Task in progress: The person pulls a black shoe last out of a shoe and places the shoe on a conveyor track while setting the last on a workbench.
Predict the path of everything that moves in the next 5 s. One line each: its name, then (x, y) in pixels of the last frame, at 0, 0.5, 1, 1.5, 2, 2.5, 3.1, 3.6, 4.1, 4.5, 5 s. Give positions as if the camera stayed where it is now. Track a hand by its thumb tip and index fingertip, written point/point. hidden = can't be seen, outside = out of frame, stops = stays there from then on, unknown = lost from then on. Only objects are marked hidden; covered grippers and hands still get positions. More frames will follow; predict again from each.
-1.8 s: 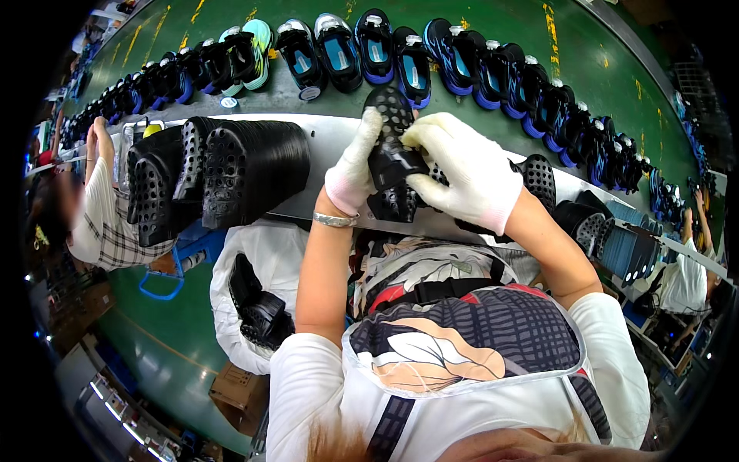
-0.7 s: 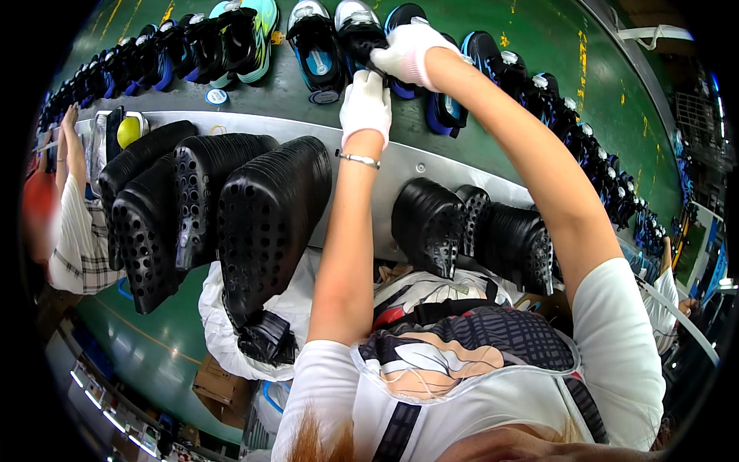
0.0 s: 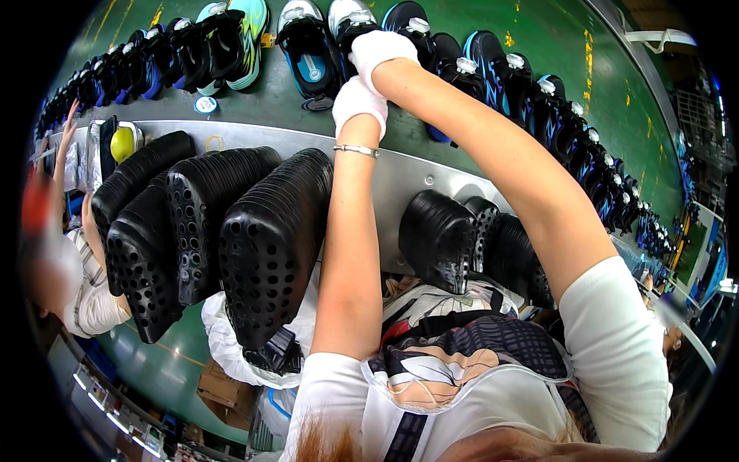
black perforated shoe last: hidden hidden hidden hidden hidden (589, 276) (605, 282) (509, 232) (408, 106) hidden hidden
black and silver sneaker: (350, 30) (340, 31) (310, 42) stops
black and blue sneaker: (408, 29) (408, 29) (379, 44) (398, 50) (384, 58) (364, 58) (364, 58) (364, 58) (364, 58) (362, 47) (354, 48)
black and blue sneaker: (453, 75) (453, 75) (432, 77) (446, 65) (413, 48) stops
left hand: (376, 90)/(368, 93) (372, 84)/(359, 89) (406, 86)/(395, 79) (441, 52)/(421, 66) (422, 103)/(407, 79) (413, 146)/(402, 125) (485, 178)/(466, 151) (514, 185)/(513, 182) (379, 117)/(373, 105) (393, 104)/(388, 96) (387, 101)/(379, 100)
right hand: (364, 63)/(359, 54) (350, 58)/(356, 56) (426, 129)/(437, 113) (457, 85)/(470, 92) (561, 176)/(562, 160) (586, 297)/(592, 289) (593, 305)/(610, 292) (531, 265)/(528, 227) (424, 121)/(442, 118) (396, 84)/(391, 74) (376, 69)/(371, 58)

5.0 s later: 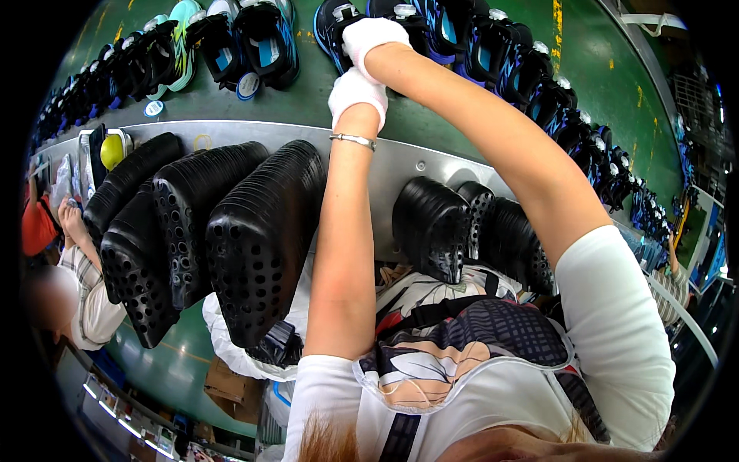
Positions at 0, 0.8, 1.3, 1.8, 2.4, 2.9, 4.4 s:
black perforated shoe last: hidden hidden (594, 253) (610, 265) (447, 158) (388, 81) hidden
black and blue sneaker: (338, 35) (324, 43) (290, 44) stops
black and blue sneaker: (395, 17) (395, 17) (395, 17) (395, 17) (395, 17) (395, 17) (329, 23)
left hand: (374, 86)/(366, 86) (323, 74)/(307, 53) (370, 128)/(356, 109) (407, 147)/(393, 127) (466, 170)/(469, 143) (387, 69)/(398, 68) (360, 61)/(341, 57)
right hand: (361, 54)/(355, 44) (633, 227)/(629, 218) (583, 278)/(588, 269) (602, 288)/(609, 280) (494, 221)/(496, 186) (414, 109)/(427, 115) (367, 16)/(377, 18)

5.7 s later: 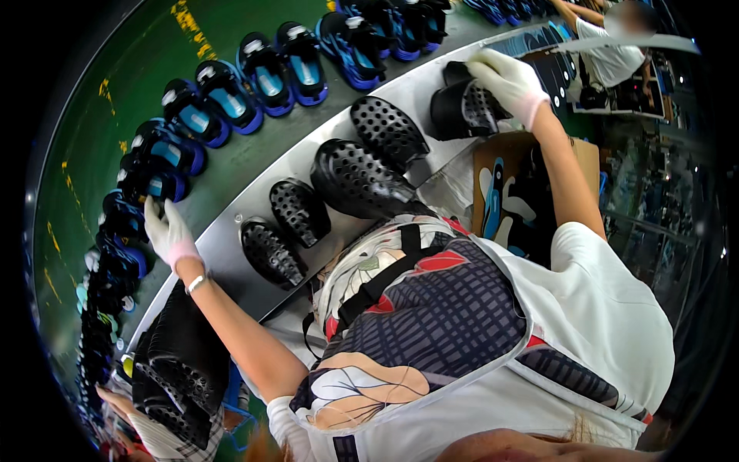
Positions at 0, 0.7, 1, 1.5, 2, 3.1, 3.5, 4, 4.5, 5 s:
black perforated shoe last: (479, 107) (473, 105) (479, 108) (276, 230) (173, 245) hidden hidden hidden hidden hidden
black and blue sneaker: (152, 179) (152, 179) (152, 179) (152, 179) (152, 179) (133, 193) (130, 200) (126, 211) (115, 191) (120, 227)
black and blue sneaker: (171, 148) (171, 148) (171, 148) (171, 148) (171, 148) (171, 148) (156, 160) (141, 174) (144, 175) (135, 194)
left hand: (165, 200)/(149, 197) (207, 220)/(200, 210) (209, 223)/(199, 212) (215, 193)/(244, 161) (142, 229)/(150, 223) (170, 199)/(168, 198) (163, 198)/(164, 198) (165, 182)/(159, 182) (137, 174)/(137, 176) (168, 222)/(156, 217)
right hand: (475, 67)/(471, 64) (485, 132)/(486, 107) (491, 136)/(492, 110) (332, 233)/(297, 195) (181, 263)/(199, 230) (145, 196)/(144, 191) (129, 190)/(133, 186) (186, 160)/(199, 149) (401, 129)/(402, 124) (522, 117)/(521, 112)

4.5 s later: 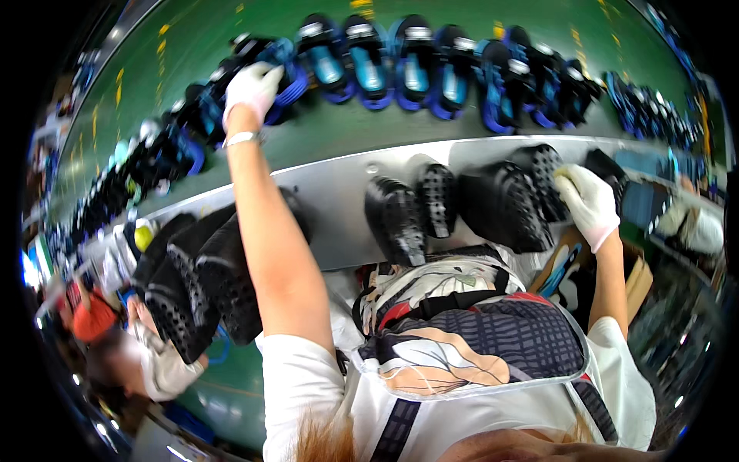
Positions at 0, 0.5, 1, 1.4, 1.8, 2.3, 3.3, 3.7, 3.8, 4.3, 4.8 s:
black perforated shoe last: hidden (611, 185) (607, 181) (556, 136) (342, 144) (281, 109) hidden hidden hidden hidden hidden
black and blue sneaker: (240, 72) (220, 109) stops
black and blue sneaker: (281, 75) (256, 87) (256, 87) (256, 87) (256, 87) (256, 87) (252, 91) (242, 91) (238, 91) (207, 120) (207, 120)
black and blue sneaker: (324, 58) (324, 58) (324, 58) (324, 58) (324, 58) (324, 58) (324, 58) (324, 58) (324, 58) (325, 71) (338, 70)
left hand: (282, 70)/(274, 72) (294, 132)/(279, 120) (342, 159)/(334, 145) (448, 139)/(440, 120) (322, 132)/(342, 118) (265, 118)/(268, 118) (281, 106)/(279, 107) (266, 109)/(257, 106) (278, 94)/(264, 91) (368, 99)/(357, 101) (364, 97)/(348, 87)
right hand: (560, 180)/(559, 175) (618, 210)/(618, 206) (609, 209)/(612, 198) (577, 186)/(582, 169) (378, 178)/(382, 142) (284, 121)/(312, 114) (250, 83)/(253, 81) (269, 91)/(278, 77) (304, 105)/(315, 84) (397, 106)/(407, 93) (558, 145)/(557, 130)

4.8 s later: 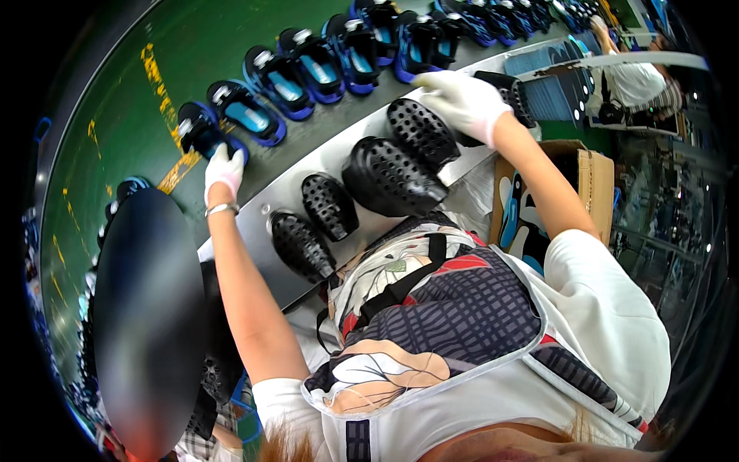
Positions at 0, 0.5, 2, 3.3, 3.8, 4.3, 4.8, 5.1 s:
black perforated shoe last: hidden (480, 119) (223, 243) hidden hidden hidden hidden hidden
black and blue sneaker: (210, 134) (189, 159) (189, 159) (187, 152) (185, 152) (166, 178) (161, 186) (161, 186)
left hand: (240, 147)/(227, 143) (238, 189)/(217, 176) (177, 239)/(195, 221) (224, 166)/(223, 171) (220, 173)/(217, 176) (192, 209)/(174, 202) (228, 217)/(216, 208) (248, 205)/(236, 196)
right hand: (427, 99)/(423, 84) (496, 148)/(492, 121) (241, 253)/(252, 225) (205, 161)/(199, 156) (189, 170)/(189, 159) (464, 90)/(457, 82) (527, 131)/(524, 116) (533, 133)/(530, 115)

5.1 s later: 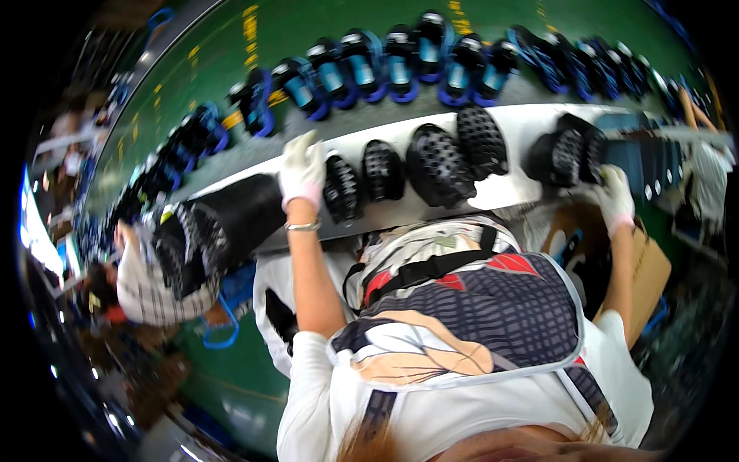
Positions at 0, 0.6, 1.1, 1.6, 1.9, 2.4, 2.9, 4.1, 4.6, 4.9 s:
black perforated shoe last: (591, 152) (326, 153) (286, 146) (301, 121) (294, 109) hidden hidden hidden hidden hidden
black and blue sneaker: (300, 89) (300, 89) (300, 89) (300, 89) (281, 90) (284, 85) (274, 87) (248, 114) stops
black and blue sneaker: (331, 73) (331, 73) (331, 73) (331, 73) (331, 73) (331, 73) hidden (311, 85) (310, 98) (310, 98)
left hand: (317, 144)/(311, 133) (330, 141)/(354, 139) (275, 143)/(284, 132) (296, 139)/(288, 130) (304, 123)/(300, 115) (312, 112)/(312, 115) (311, 101)/(313, 99) (347, 118)/(335, 107) (291, 142)/(288, 132) (305, 144)/(303, 135)
right hand: (601, 188)/(603, 169) (384, 162)/(356, 149) (309, 161)/(316, 143) (310, 130)/(335, 124) (299, 110)/(325, 106) (287, 106)/(295, 101) (276, 89)/(284, 80) (379, 102)/(382, 90) (574, 180)/(580, 166) (562, 188)/(573, 164)

